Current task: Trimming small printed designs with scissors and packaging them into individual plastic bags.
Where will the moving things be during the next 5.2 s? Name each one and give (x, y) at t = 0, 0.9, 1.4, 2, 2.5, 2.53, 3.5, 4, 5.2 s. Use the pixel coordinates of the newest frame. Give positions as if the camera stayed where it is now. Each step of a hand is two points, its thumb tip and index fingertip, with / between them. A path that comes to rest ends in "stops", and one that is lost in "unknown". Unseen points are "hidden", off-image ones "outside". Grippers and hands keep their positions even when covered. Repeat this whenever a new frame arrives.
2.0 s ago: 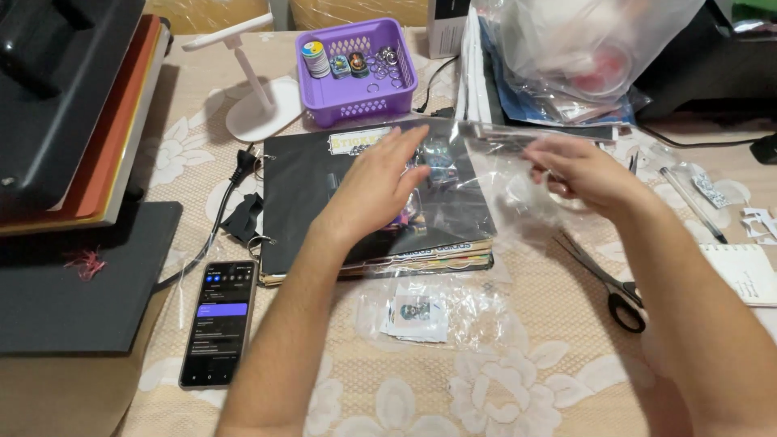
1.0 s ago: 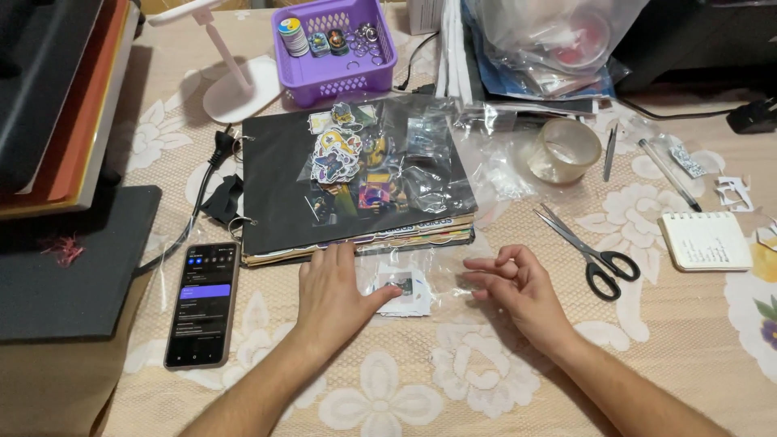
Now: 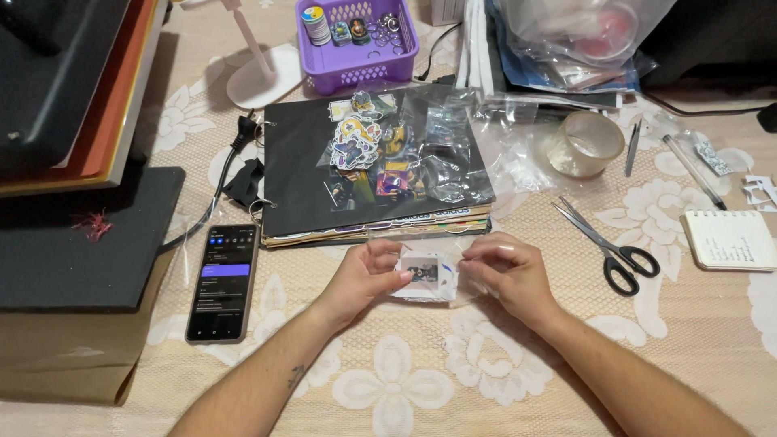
black-handled scissors: (611, 250) (611, 250) (611, 250) (611, 250) (611, 250) (611, 250) (611, 250) (607, 249) (500, 238)
printed portrait sticker: (421, 273) (435, 270) (439, 275) (448, 267) (493, 259) (495, 259) (482, 250) (438, 201) (456, 146)
small clear bag of white stickers: (431, 271) (438, 266) (433, 267) (425, 263) (439, 255) (441, 256) (454, 272) (430, 269) (430, 269)
left hand: (413, 281)/(410, 250) (422, 279)/(419, 263) (422, 285)/(420, 281) (421, 278)/(420, 271) (397, 258)/(390, 223) (395, 258)/(387, 221) (469, 280)/(456, 236) (453, 205)/(460, 195) (476, 147)/(466, 163)
right hand: (460, 267)/(460, 254) (454, 274)/(458, 259) (445, 280)/(458, 265) (465, 257)/(462, 256) (502, 236)/(500, 243) (504, 235)/(501, 242) (507, 253)/(499, 247) (621, 262)/(614, 236) (455, 257)/(473, 237)

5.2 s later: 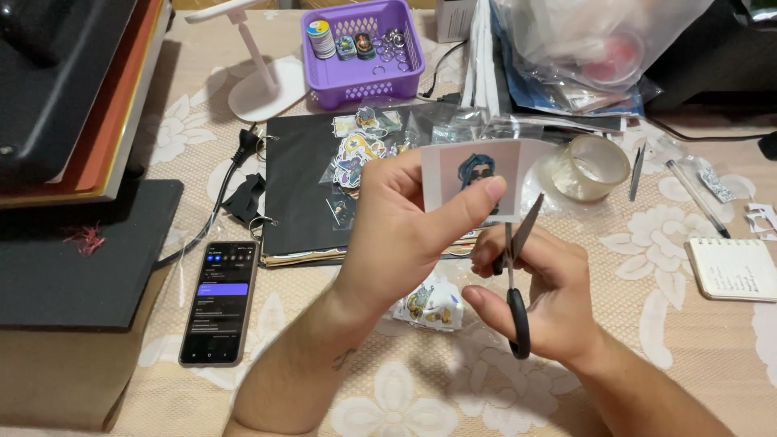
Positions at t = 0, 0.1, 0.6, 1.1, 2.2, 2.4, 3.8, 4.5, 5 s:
black-handled scissors: (512, 269) (512, 268) (529, 281) (529, 281) (528, 279) (527, 279) (523, 273) stops
printed portrait sticker: (476, 181) (479, 184) (496, 203) (495, 204) (496, 203) (494, 202) (487, 200) stops
left hand: (496, 182)/(484, 198) (502, 186)/(483, 205) (518, 206)/(500, 225) (519, 207)/(488, 235) (517, 206)/(486, 236) (518, 206)/(484, 235) (514, 204)/(486, 225) (514, 202)/(471, 229) (512, 201)/(482, 223)
right hand: (466, 289)/(484, 267) (467, 290)/(483, 274) (482, 303)/(508, 302) (482, 304)/(507, 302) (482, 302)/(509, 305) (482, 300)/(510, 306) (483, 294)/(509, 308) (482, 289)/(504, 306) (481, 285)/(501, 301)

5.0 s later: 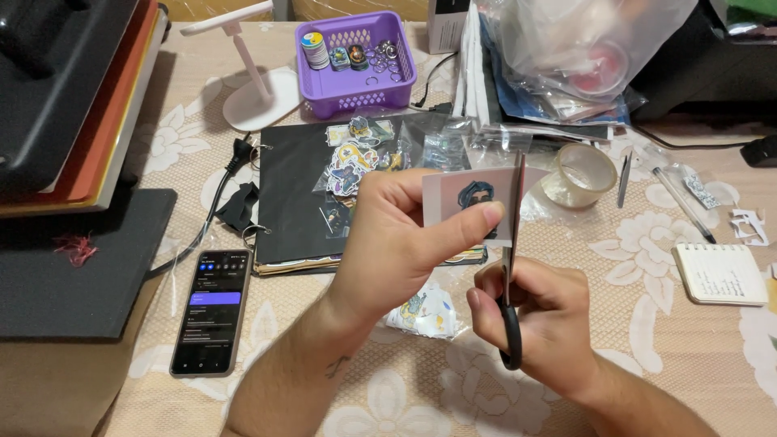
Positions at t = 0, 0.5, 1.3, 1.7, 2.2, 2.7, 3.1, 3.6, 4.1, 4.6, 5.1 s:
printed portrait sticker: (470, 206) (468, 204) (467, 184) (468, 197) (473, 203) (475, 204) (475, 204) (473, 203) stops
left hand: (496, 209)/(468, 230) (498, 209)/(473, 227) (489, 198)/(494, 180) (488, 211)/(478, 213) (492, 216)/(487, 210) (491, 219)/(491, 208) (492, 219)/(493, 206) (490, 218)/(489, 211) stops

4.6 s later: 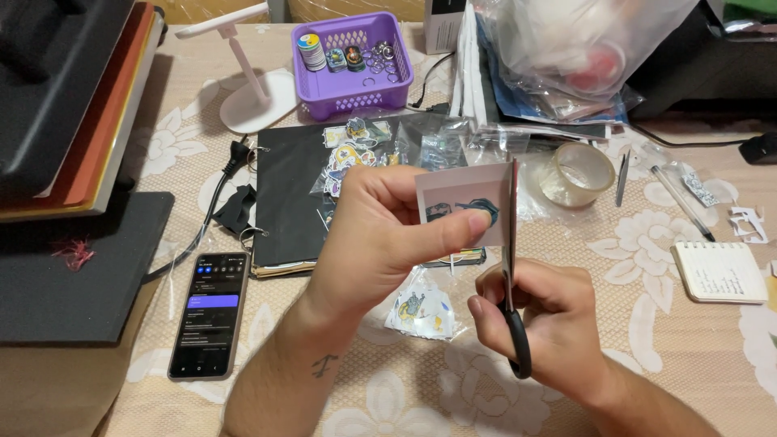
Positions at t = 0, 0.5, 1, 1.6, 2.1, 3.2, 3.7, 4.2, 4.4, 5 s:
black-handled scissors: (510, 276) (510, 273) (523, 277) (589, 257) (521, 277) (515, 281) (515, 278) (513, 277) stops
printed portrait sticker: (464, 208) (464, 208) (468, 179) (489, 219) (487, 196) (494, 206) stops
left hand: (486, 223)/(479, 218) (487, 224)/(482, 214) (477, 200)/(466, 207) (494, 234)/(476, 233) (495, 214)/(487, 219) (502, 221)/(494, 231) stops
right hand: (470, 298)/(496, 312) (470, 297)/(493, 312) (474, 300)/(499, 303) (517, 277)/(539, 279) (474, 305)/(500, 299) (472, 301)/(498, 306) (472, 300)/(498, 307) (470, 297)/(498, 309) stops

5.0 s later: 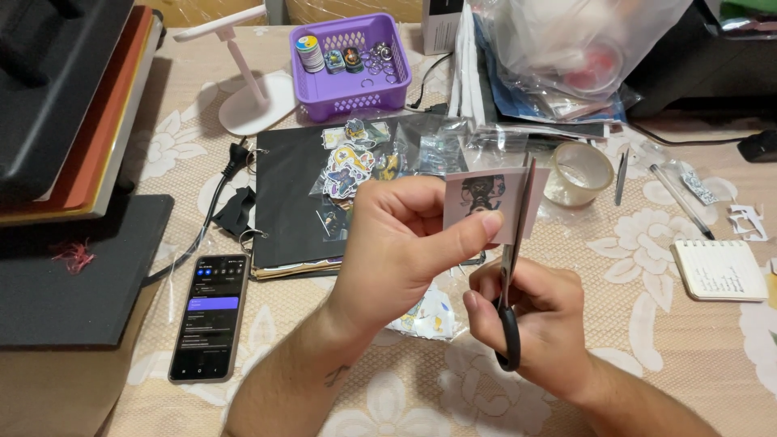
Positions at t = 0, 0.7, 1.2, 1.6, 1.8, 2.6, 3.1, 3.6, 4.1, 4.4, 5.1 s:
black-handled scissors: (510, 272) (537, 270) (507, 280) (508, 278) (507, 276) (506, 276) (505, 273) (504, 270) (525, 269) (521, 275) (581, 295)
printed portrait sticker: (484, 206) (487, 206) (468, 198) (476, 203) (477, 204) (477, 205) (474, 205) (471, 206) (476, 210) (478, 208) (474, 171)
left hand: (496, 221)/(489, 229) (495, 220)/(481, 197) (474, 201)/(469, 205) (485, 204)/(480, 212) (486, 205)/(482, 212) (489, 207)/(485, 213) (486, 207)/(482, 213) (486, 208)/(479, 216) (488, 211)/(474, 225) (488, 208)/(480, 218) (476, 181)/(475, 167)
right hand: (467, 294)/(495, 312) (483, 287)/(509, 309) (463, 300)/(487, 304) (464, 301)/(488, 307) (463, 299)/(487, 308) (464, 298)/(486, 307) (463, 296)/(488, 307) (460, 293)/(487, 309) (473, 289)/(499, 313) (470, 295)/(489, 299) (565, 337)/(574, 290)

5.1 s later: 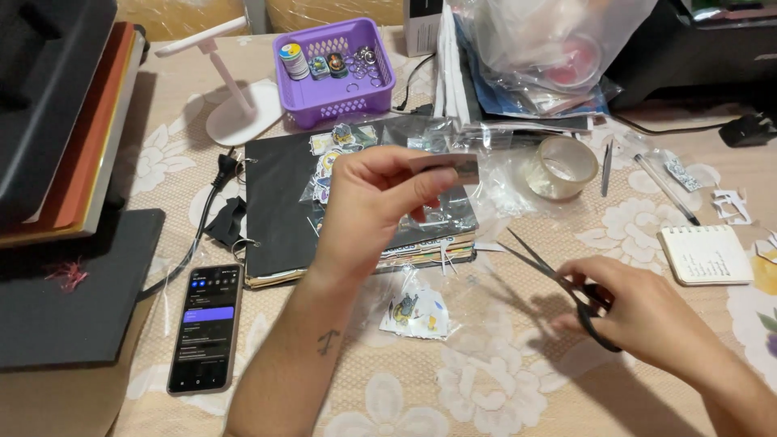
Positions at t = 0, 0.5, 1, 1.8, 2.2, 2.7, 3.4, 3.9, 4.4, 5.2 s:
black-handled scissors: (563, 284) (589, 292) (617, 301) stops
printed portrait sticker: (447, 170) (472, 176) (541, 173) (541, 183) hidden hidden (356, 138) stops
large clear bag of colorful stickers: (407, 143) (407, 143) (418, 180) (411, 181) (402, 181) (387, 183) (398, 182) stops
left hand: (452, 179)/(451, 165) (462, 186)/(458, 193) (491, 201)/(484, 190) (482, 178)/(484, 178) (488, 184)/(484, 185) (485, 181)/(477, 187) (390, 243)/(378, 224) (427, 314)/(420, 291) (417, 293)/(414, 284) (444, 264)/(438, 263)
right hand: (553, 327)/(561, 280) (550, 255)/(553, 232) (545, 182)/(560, 174) (545, 189)/(543, 181) (476, 178)/(475, 175) (368, 147)/(368, 120) (470, 261)/(471, 253) (444, 265)/(456, 261) (495, 251)/(497, 243) (516, 245)/(516, 240)

